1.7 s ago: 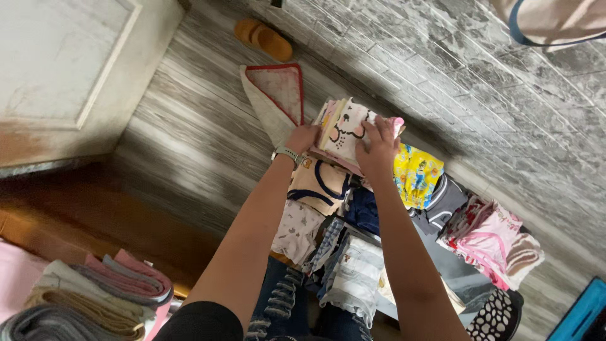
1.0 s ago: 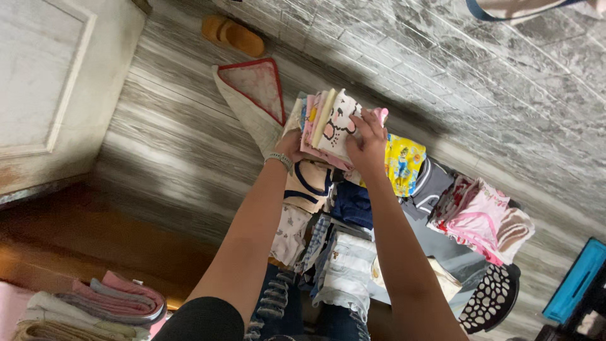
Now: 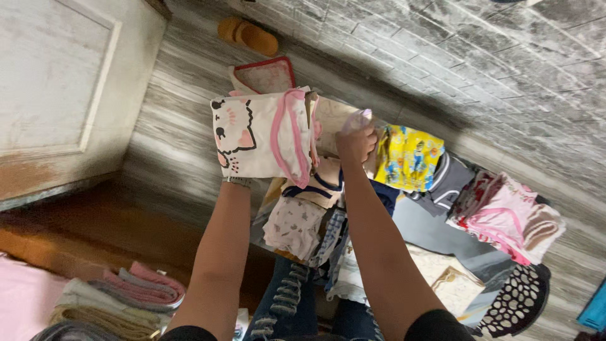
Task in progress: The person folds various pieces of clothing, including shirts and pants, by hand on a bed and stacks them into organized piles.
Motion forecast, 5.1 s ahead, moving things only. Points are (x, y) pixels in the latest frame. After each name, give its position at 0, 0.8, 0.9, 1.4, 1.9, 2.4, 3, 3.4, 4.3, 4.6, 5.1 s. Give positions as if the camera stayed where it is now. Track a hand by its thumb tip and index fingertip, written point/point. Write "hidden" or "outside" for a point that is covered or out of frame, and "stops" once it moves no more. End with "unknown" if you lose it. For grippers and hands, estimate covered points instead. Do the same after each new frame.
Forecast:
folded clothes stack topped by white cat-print shirt: (263, 135) (311, 142) (301, 146) (316, 124) (322, 140) stops
cream printed shirt with lilac trim: (339, 123) (401, 138) (351, 148) (360, 122) (357, 129) (443, 197) (448, 267) (438, 263) stops
cream printed pants: (445, 279) (445, 279) (445, 279) (445, 279) (445, 279) (445, 279) (445, 279) (415, 282) (425, 296) (423, 289) (420, 286)
left hand: (229, 105)/(243, 93) (288, 113)/(301, 110) (302, 114)/(315, 113) (327, 108)/(337, 115) (296, 113)/(301, 124) (359, 197)/(363, 189) (413, 295)/(410, 284) (428, 288)/(418, 279) (402, 284)/(403, 267) (393, 272)/(392, 260) (395, 282)/(399, 266)
right hand: (346, 121)/(369, 127) (401, 158)/(398, 130) (368, 160)/(372, 140) (379, 134)/(386, 129) (369, 139)/(373, 130) (441, 218)/(448, 200) (454, 274)/(461, 261) (442, 310)/(446, 311) (417, 309)/(425, 297) (414, 307)/(420, 297) (403, 328)/(413, 316)

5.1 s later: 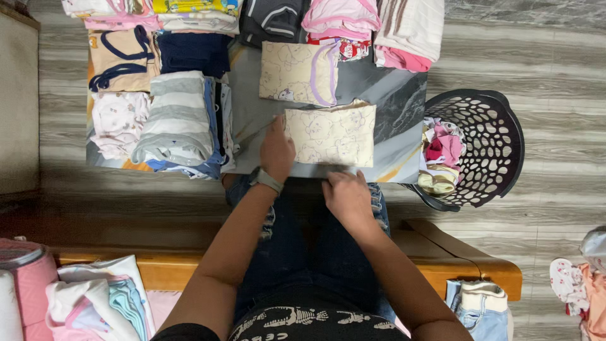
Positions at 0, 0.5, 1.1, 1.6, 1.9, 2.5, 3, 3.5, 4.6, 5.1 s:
cream printed pants: (329, 135) (326, 136) (328, 140) (329, 139) (331, 137) (313, 132) (338, 135) (313, 131) (320, 126) (350, 157)
left hand: (291, 140)/(284, 118) (325, 152)/(312, 124) (324, 153)/(313, 126) (327, 153)/(318, 126) (354, 158)/(348, 138) (304, 124)/(311, 118) (341, 146)/(345, 123) (290, 117)/(295, 129) (303, 127)/(310, 140) (328, 142)/(342, 135)
right hand: (324, 190)/(333, 171) (333, 141)/(357, 116) (367, 126)/(363, 119) (360, 139)/(380, 130) (360, 141)/(367, 139) (310, 143)/(317, 127) (366, 148)/(368, 128) (290, 159)/(305, 127) (332, 144)/(341, 138) (367, 153)/(400, 134)

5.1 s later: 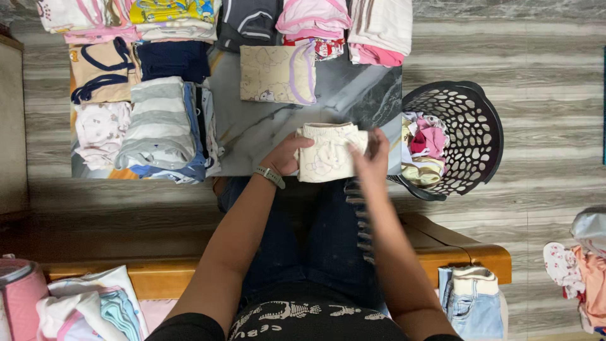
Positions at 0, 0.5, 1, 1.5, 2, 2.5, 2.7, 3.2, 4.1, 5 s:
cream printed shirt with lilac trim: (277, 74) (281, 80) (281, 81) (279, 115) (284, 114) (287, 117) (288, 115) (289, 119) (270, 132) (246, 134)
cream printed pants: (329, 152) (346, 145) (367, 139) (367, 139) (367, 139) (367, 139) (367, 139) (367, 139) (365, 133) (298, 121)
left hand: (310, 141)/(323, 133) (301, 114)/(297, 96) (283, 110)/(283, 103) (292, 145)/(293, 140) (297, 119)/(291, 110) (298, 115)/(296, 113) (303, 117)/(301, 114) (295, 114)/(298, 114) (240, 128)/(234, 112) (235, 127)/(226, 111)
right hand: (347, 148)/(376, 128) (359, 144)/(368, 135) (313, 102)/(321, 101) (310, 135)/(318, 129) (287, 141)/(293, 129) (303, 119)/(309, 118) (312, 123)/(309, 113) (305, 127)/(298, 112) (376, 133)/(381, 118) (319, 117)/(318, 104)

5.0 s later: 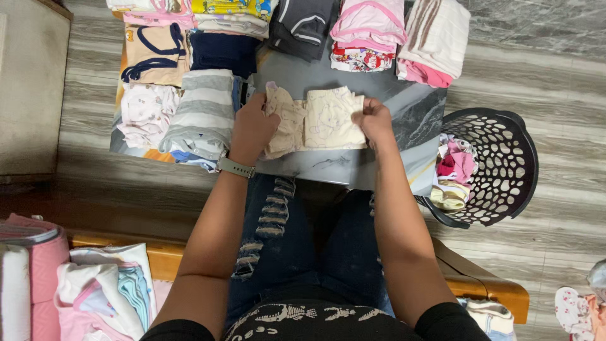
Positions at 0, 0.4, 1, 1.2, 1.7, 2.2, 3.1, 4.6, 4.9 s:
cream printed shirt with lilac trim: (292, 123) (327, 117) (325, 121) (327, 122) (332, 126) (321, 127) (332, 60) (306, 1) outside
cream printed pants: (333, 118) (326, 94) (326, 94) (326, 94) hidden hidden hidden hidden hidden
folded pink printed shirt bundle: (370, 22) (370, 22) (370, 22) (370, 22) (370, 22) (370, 22) outside outside outside
left hand: (274, 115)/(267, 98) (334, 116)/(325, 102) (339, 153)/(342, 115) (342, 155)/(342, 118) (300, 144)/(293, 142) (316, 128)/(322, 126) (325, 71)/(323, 75) (298, 14)/(298, 21) outside
right hand: (352, 118)/(353, 104) (373, 105)/(365, 109) (356, 118)/(366, 116) (346, 118)/(355, 115) (354, 127)/(352, 125) (352, 156)/(352, 161) (382, 5)/outside outside (468, 20)/(474, 1)

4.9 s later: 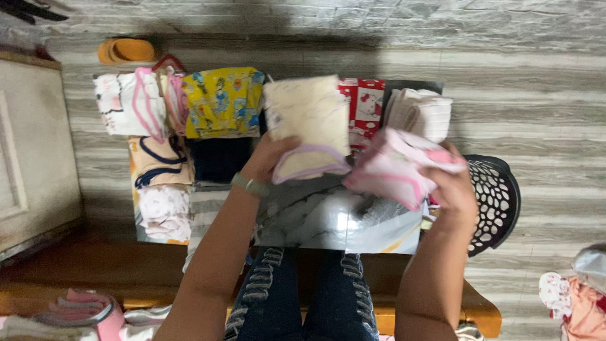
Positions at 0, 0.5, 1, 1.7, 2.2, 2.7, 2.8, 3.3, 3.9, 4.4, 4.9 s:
cream printed shirt with lilac trim: (307, 128) (345, 112) (307, 112) (307, 112) (307, 112) (307, 112) (307, 112) hidden hidden hidden hidden
folded pink printed shirt bundle: (402, 168) (416, 178) (357, 112) (352, 108) (332, 185) stops
pale yellow shorts with brown trim: (423, 220) (423, 220) (423, 220) (423, 220) (423, 220) (405, 222) (404, 224) (425, 242) (315, 200) (313, 180) (339, 246)
left hand: (297, 139)/(298, 125) (335, 119)/(334, 113) (324, 110)/(321, 102) (357, 120)/(359, 89) (418, 215)/(427, 206) (438, 251)/(444, 247) (439, 252)/(445, 247) (414, 292)/(427, 261) (287, 249)/(279, 231) (299, 245)/(303, 233) (345, 311)/(331, 278)
right hand: (421, 171)/(428, 145) (435, 181)/(443, 158) (372, 102)/(370, 87) (362, 99)/(378, 75) (421, 210)/(422, 205) (414, 249)/(423, 237) (413, 249)/(414, 240) (476, 304)/(486, 299) (348, 255)/(353, 228) (329, 239)/(327, 229) (340, 270)/(346, 267)

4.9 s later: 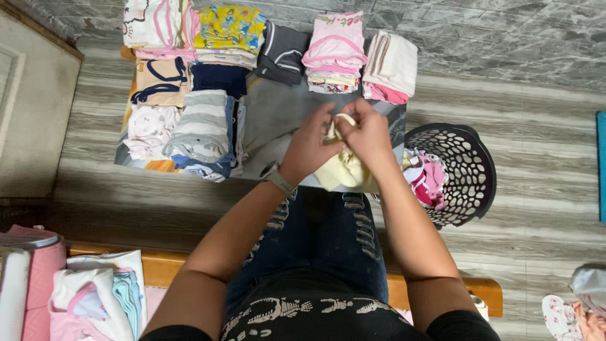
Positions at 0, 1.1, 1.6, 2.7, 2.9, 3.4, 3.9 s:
pale yellow shorts with brown trim: (341, 161) (334, 141) (337, 146) (345, 155) (333, 156) (338, 162) (337, 162)
left hand: (345, 148)/(333, 108) (274, 115)/(276, 110) (307, 126)/(318, 106) (311, 138)/(314, 126) (329, 144)/(336, 125) (322, 137)/(322, 126) (327, 154)/(322, 150)
right hand: (342, 121)/(347, 117) (399, 135)/(390, 132) (367, 131)/(378, 118) (375, 129)/(381, 124) (342, 157)/(347, 131) (352, 151)/(351, 137) (366, 147)/(372, 140)

